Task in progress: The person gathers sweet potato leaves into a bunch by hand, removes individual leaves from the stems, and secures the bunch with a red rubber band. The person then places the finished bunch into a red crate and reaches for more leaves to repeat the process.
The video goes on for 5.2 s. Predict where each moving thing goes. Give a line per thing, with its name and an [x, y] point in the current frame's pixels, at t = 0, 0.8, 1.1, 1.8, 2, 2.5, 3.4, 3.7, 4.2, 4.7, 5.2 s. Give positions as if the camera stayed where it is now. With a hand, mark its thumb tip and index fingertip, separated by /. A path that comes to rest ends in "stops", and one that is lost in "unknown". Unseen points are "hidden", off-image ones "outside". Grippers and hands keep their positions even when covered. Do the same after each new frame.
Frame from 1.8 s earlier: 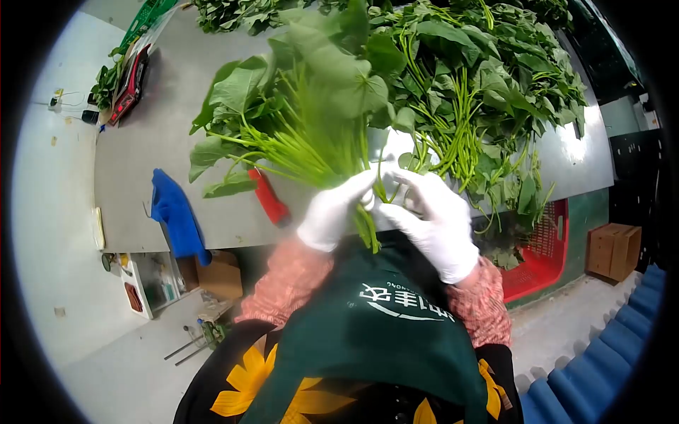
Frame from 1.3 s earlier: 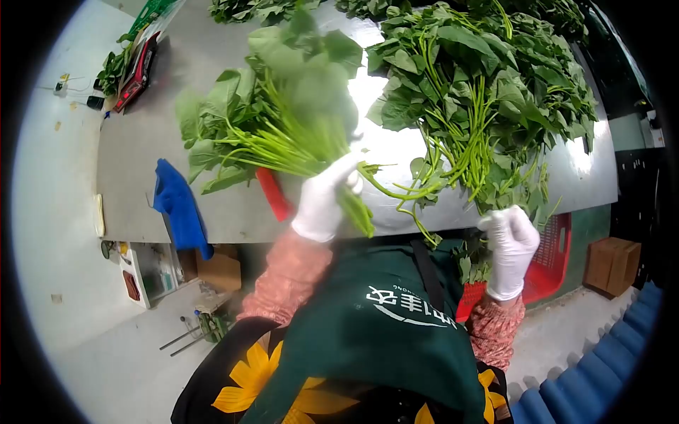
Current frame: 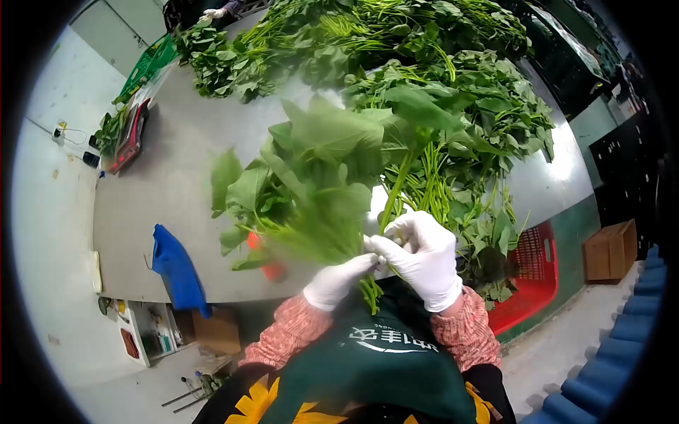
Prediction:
large bunch of sweet potato leaves: [316, 196] [321, 205] [334, 203] [306, 194] [297, 201] [303, 199] [306, 195] [300, 203] [291, 206] [293, 205] [304, 204]
small handful of sweet potato stems: hidden hidden hidden hidden [433, 161] [448, 153] [448, 157] [492, 119] [503, 146] [460, 150] [355, 171]
left hand: [372, 254]/[378, 248] [366, 260]/[375, 257] [368, 263]/[380, 260] [359, 247]/[366, 231] [358, 249]/[356, 233] [353, 239]/[352, 230] [346, 242]/[347, 230] [344, 242]/[344, 231] [339, 242]/[339, 233] [346, 242]/[347, 235] [359, 248]/[366, 236]
right hand: [383, 237]/[396, 232] [379, 258]/[379, 243] [378, 264]/[383, 248] [479, 210]/[475, 201] [423, 201]/[441, 206] [453, 207]/[448, 201] [449, 238]/[440, 235] [497, 229]/[492, 216] [481, 218]/[483, 216] [447, 238]/[455, 230] [379, 270]/[368, 266]

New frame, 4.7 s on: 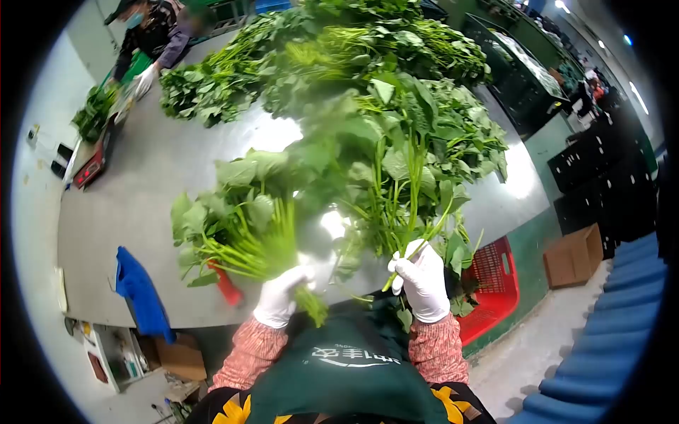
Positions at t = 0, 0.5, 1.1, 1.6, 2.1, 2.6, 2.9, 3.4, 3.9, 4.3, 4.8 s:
large bunch of sweet potato leaves: [253, 233] [262, 232] [249, 233] [270, 224] [219, 232] [233, 236] [248, 217] [266, 222] [245, 213] [252, 220] [241, 233]
small handful of sweet potato stems: [408, 180] [310, 201] hidden hidden hidden hidden hidden hidden hidden hidden hidden
small handful of sweet potato stems: hidden hidden hidden hidden hidden hidden hidden hidden [388, 190] [394, 191] [399, 182]
left hand: [302, 268]/[303, 261] [315, 274]/[321, 262] [310, 270]/[317, 263] [324, 270]/[328, 265] [284, 253]/[291, 245] [291, 271]/[299, 260] [292, 282]/[298, 267] [318, 301]/[316, 280] [299, 254]/[293, 260] [306, 259]/[301, 263] [305, 270]/[304, 273]
right hand: [397, 261]/[404, 254] [334, 293]/[324, 290] [328, 287]/[327, 281] [331, 285]/[333, 280] [445, 243]/[440, 217] [325, 288]/[322, 283] [322, 295]/[316, 294] [320, 280]/[313, 261] [399, 249]/[407, 236] [429, 239]/[431, 233] [409, 230]/[402, 233]

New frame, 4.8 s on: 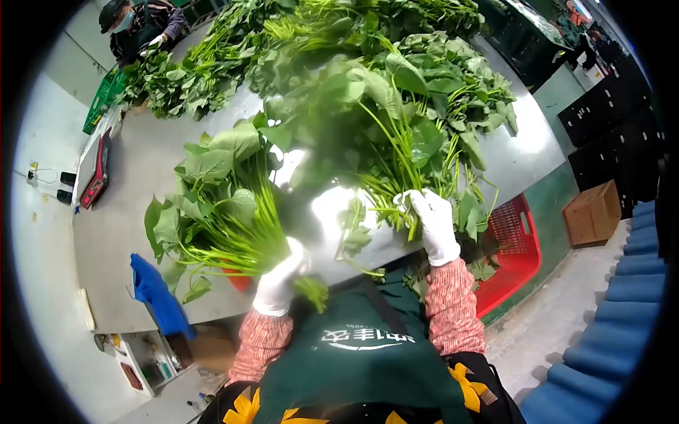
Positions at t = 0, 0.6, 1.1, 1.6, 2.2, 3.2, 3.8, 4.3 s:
large bunch of sweet potato leaves: [228, 223] [221, 222] [225, 222] [233, 220] [237, 221] [237, 221] [235, 217] [196, 206]
small handful of sweet potato stems: [395, 143] [434, 136] [473, 137] [369, 154] [368, 134] [355, 152] [268, 180] hidden
left hand: [300, 252]/[300, 255] [296, 253]/[296, 257] [297, 255]/[295, 256] [297, 255]/[298, 256] [303, 246]/[306, 249] [298, 244]/[301, 244] [303, 241]/[310, 235] [261, 203]/[265, 196]
right hand: [412, 196]/[405, 199] [430, 192]/[416, 198] [451, 193]/[409, 211] [438, 199]/[418, 222] [409, 207]/[405, 200] [364, 224]/[366, 219] [321, 271]/[310, 266] [464, 279]/[459, 259]

